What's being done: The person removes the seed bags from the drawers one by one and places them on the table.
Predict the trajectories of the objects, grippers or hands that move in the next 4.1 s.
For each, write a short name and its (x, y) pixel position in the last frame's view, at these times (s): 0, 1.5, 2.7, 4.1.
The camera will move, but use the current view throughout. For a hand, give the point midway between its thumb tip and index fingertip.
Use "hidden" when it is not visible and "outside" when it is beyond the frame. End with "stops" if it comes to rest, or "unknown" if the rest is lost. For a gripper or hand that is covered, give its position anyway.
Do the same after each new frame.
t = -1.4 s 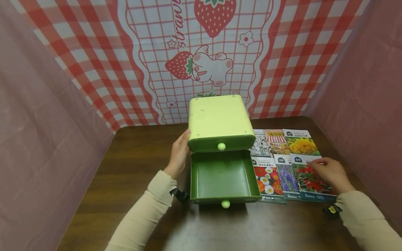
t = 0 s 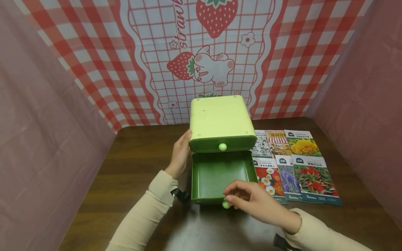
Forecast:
right hand: (229, 195) (226, 212) (227, 197) unknown

